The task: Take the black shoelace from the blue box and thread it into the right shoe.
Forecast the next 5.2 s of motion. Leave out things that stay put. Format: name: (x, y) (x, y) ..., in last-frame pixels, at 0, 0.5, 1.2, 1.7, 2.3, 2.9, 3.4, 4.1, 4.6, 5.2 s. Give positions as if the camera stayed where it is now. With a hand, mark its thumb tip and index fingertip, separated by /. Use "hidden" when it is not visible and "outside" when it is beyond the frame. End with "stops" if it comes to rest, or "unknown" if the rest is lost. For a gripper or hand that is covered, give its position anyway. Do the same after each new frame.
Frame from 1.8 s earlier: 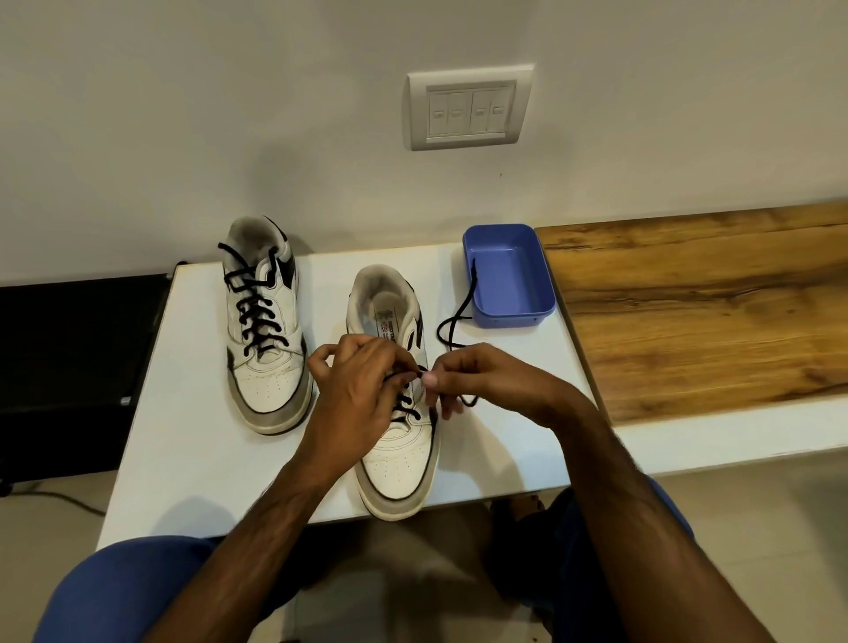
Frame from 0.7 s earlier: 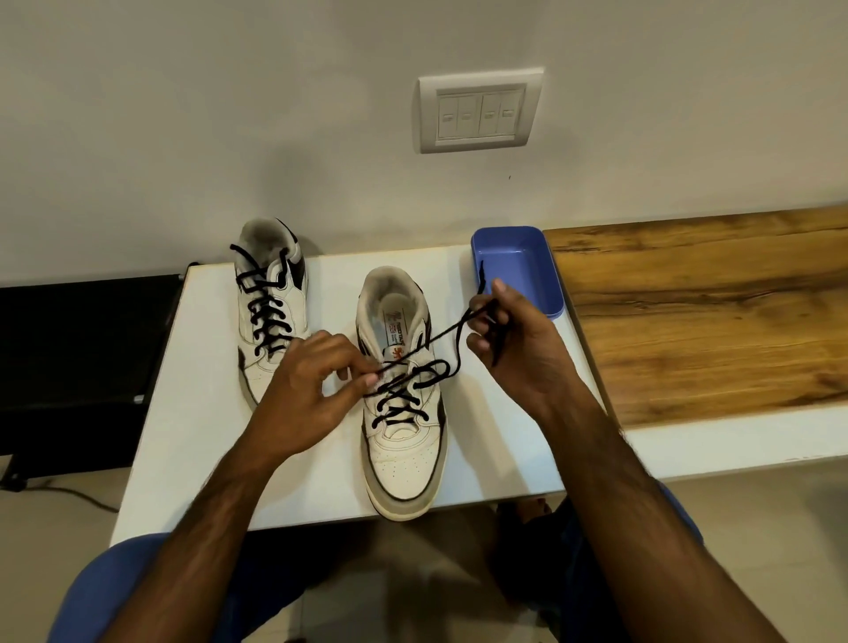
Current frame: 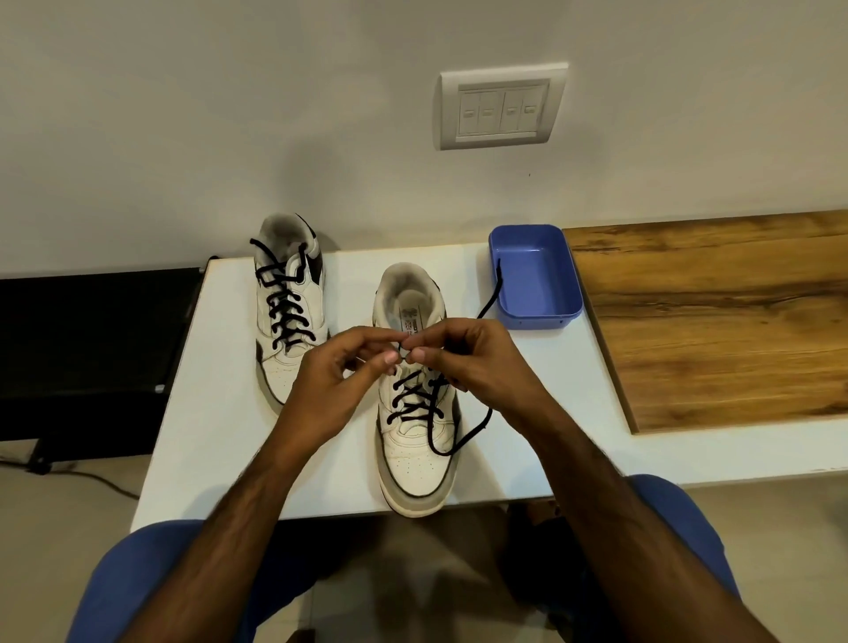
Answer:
black shoelace: (427, 387) (423, 387) (421, 393) (404, 396) (404, 394) (399, 395) stops
left hand: (394, 356)/(404, 330) (397, 360)/(391, 356) (393, 348)/(388, 326) (384, 351)/(381, 323) (385, 376)/(367, 350) (333, 342)/(337, 358) (376, 372)/(370, 384) (373, 358)/(365, 371) (394, 381)/(379, 375) (351, 335)/(352, 361)
right hand: (422, 352)/(413, 346) (411, 354)/(403, 345) (417, 355)/(412, 350) (396, 365)/(396, 356) (394, 369)/(389, 359) (387, 369)/(387, 341) (389, 372)/(379, 332) stops

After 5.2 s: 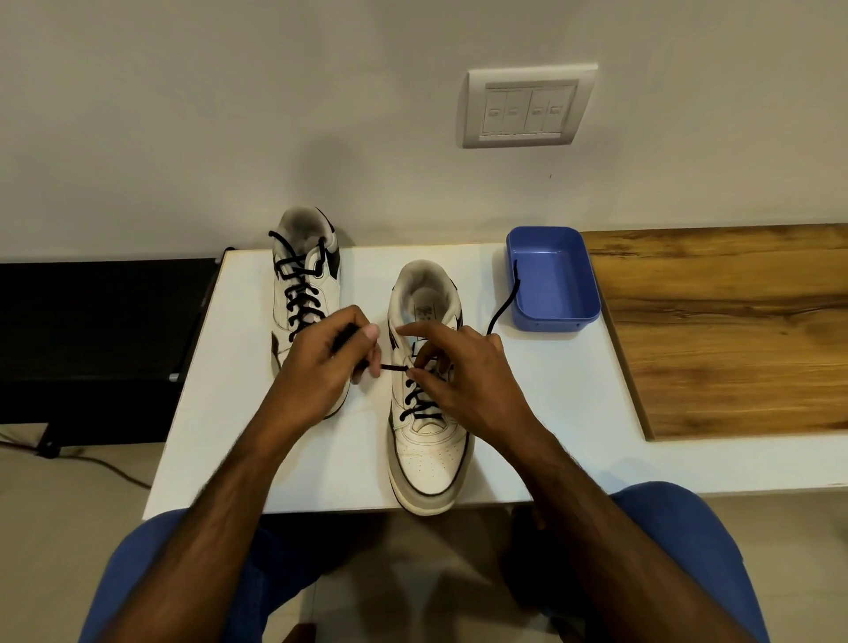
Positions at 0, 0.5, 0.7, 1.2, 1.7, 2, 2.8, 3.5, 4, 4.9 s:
black shoelace: (416, 390) (410, 389) (412, 381) (412, 385) (414, 394) (423, 377) (426, 383) (427, 383) (434, 382) (440, 378)
left hand: (373, 330)/(373, 356) (370, 313)/(389, 310) (365, 307)/(389, 301) (382, 321)/(386, 302) (335, 293)/(352, 294) (327, 290)/(329, 281) (419, 356)/(409, 328) (415, 339)/(416, 329) (441, 339)/(445, 333) (430, 340)/(433, 329)
right hand: (408, 367)/(401, 326) (411, 363)/(387, 323) (412, 344)/(399, 323) (393, 345)/(401, 333) (380, 366)/(373, 357) (352, 438)/(327, 424) (440, 342)/(432, 324) (433, 324)/(459, 342) (471, 335)/(465, 344) (458, 350)/(463, 340)

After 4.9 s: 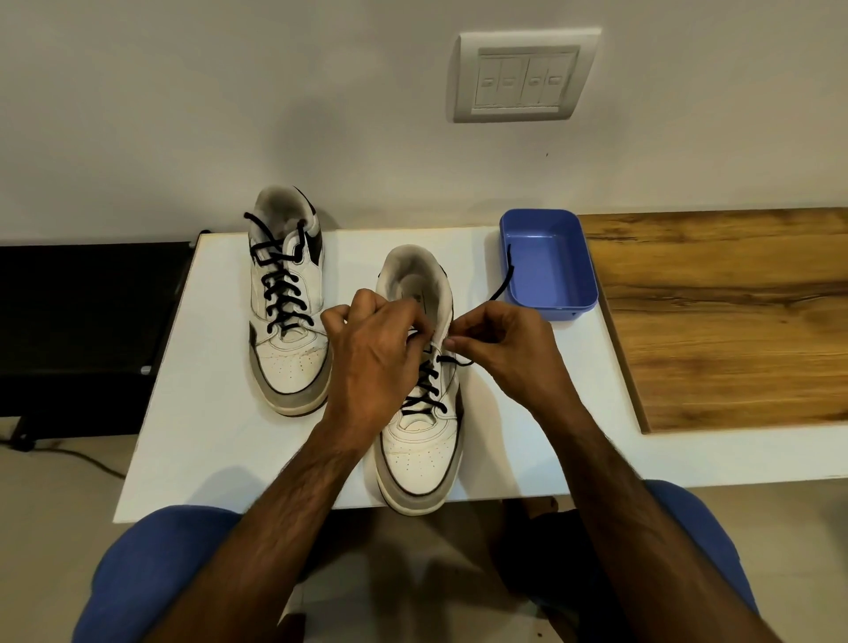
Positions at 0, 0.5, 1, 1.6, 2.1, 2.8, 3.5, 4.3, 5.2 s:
black shoelace: (428, 373) (427, 372) (428, 374) (419, 371) (416, 370) (416, 370) (425, 371) (463, 340) (472, 349)
left hand: (418, 332)/(420, 320) (421, 336)/(427, 307) (440, 350)/(444, 311) (398, 319)/(441, 295) (394, 321)/(439, 302) (393, 324)/(438, 296) (425, 344)/(441, 307) (452, 351)/(449, 348) (432, 372)/(428, 362)
right hand: (448, 342)/(453, 332) (447, 339)/(450, 330) (482, 314)/(480, 320) (445, 341)/(453, 337) (452, 332)/(466, 324) (449, 330)/(461, 325) (498, 287)/(497, 303) (495, 302)/(497, 279) (619, 241)/(604, 260)

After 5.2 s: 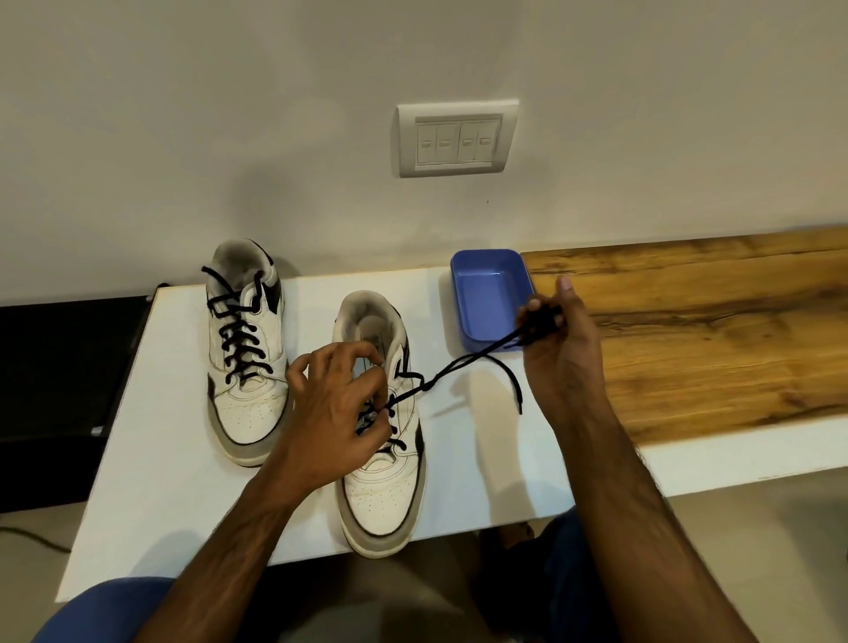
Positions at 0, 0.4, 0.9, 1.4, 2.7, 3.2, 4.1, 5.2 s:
black shoelace: (424, 386) (391, 411) (396, 394) (386, 401) (368, 415) stops
left hand: (388, 410)/(385, 401) (402, 380)/(401, 348) (388, 382)/(379, 382) (346, 353)/(355, 353) (342, 380)/(333, 390) (300, 353)/(308, 371) (324, 364)/(320, 370) (319, 370)/(315, 385)
right hand: (545, 280)/(534, 298) (403, 358)/(400, 377) (438, 345)/(425, 317) (416, 343)/(400, 333) (363, 371)/(352, 345) (349, 375)/(339, 343) (344, 382)/(339, 346) (343, 387)/(340, 344)

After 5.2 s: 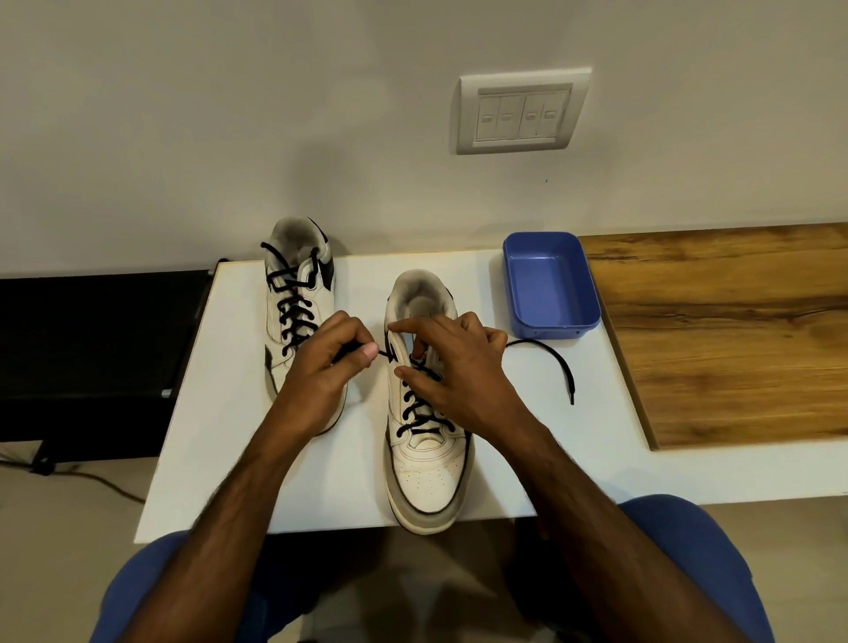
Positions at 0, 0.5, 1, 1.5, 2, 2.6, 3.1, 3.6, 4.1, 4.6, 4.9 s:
black shoelace: (415, 396) (421, 394) (422, 381) (422, 380) (423, 379) (427, 382) (430, 386) stops
left hand: (373, 347)/(369, 361) (351, 338)/(340, 351) (307, 302)/(341, 317) (339, 305)/(390, 300) (315, 304)/(324, 339) (413, 340)/(415, 329) (420, 348)/(417, 339) (430, 347)/(431, 342) (428, 348)/(430, 343) (431, 339)/(438, 331) (431, 346)/(438, 340)
right hand: (396, 365)/(394, 323) (409, 369)/(402, 324) (426, 345)/(419, 315) (378, 375)/(372, 357) (439, 340)/(428, 331) (463, 324)/(460, 318) (449, 325)/(457, 345) (459, 334)/(454, 344) (454, 357)/(458, 347) (457, 350)/(457, 341) (455, 350)/(456, 343)

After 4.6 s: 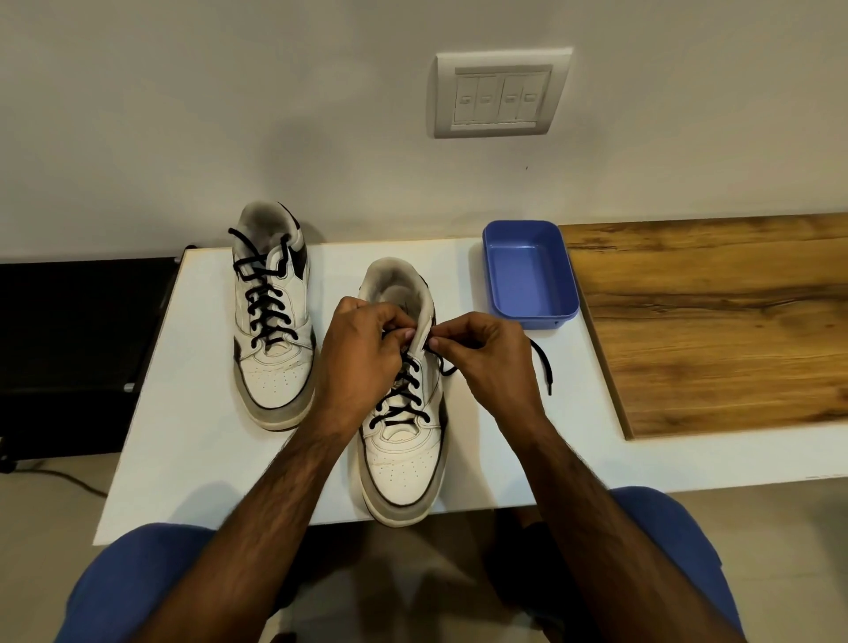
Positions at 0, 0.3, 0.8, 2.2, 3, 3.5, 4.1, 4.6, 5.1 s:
black shoelace: (408, 379) (408, 379) (414, 378) (426, 354) (422, 355) (425, 362) (427, 356) (435, 349) (452, 349)
white sneaker: (403, 395) (403, 395) (403, 395) (401, 396) (400, 403) (398, 413) stops
left hand: (406, 330)/(414, 322) (407, 336)/(413, 331) (423, 341)/(416, 333) (419, 367)/(423, 315) (418, 359)/(413, 322) (417, 376)/(415, 339) (428, 356)/(418, 356) (426, 362)/(411, 365) (420, 368)/(408, 368)
right hand: (433, 341)/(433, 332) (431, 341)/(432, 334) (425, 344)/(432, 339) (538, 277)/(530, 280) (439, 327)/(447, 331) (475, 286)/(463, 295) (429, 349)/(436, 360) (569, 253)/(568, 284) (638, 253)/(616, 256)

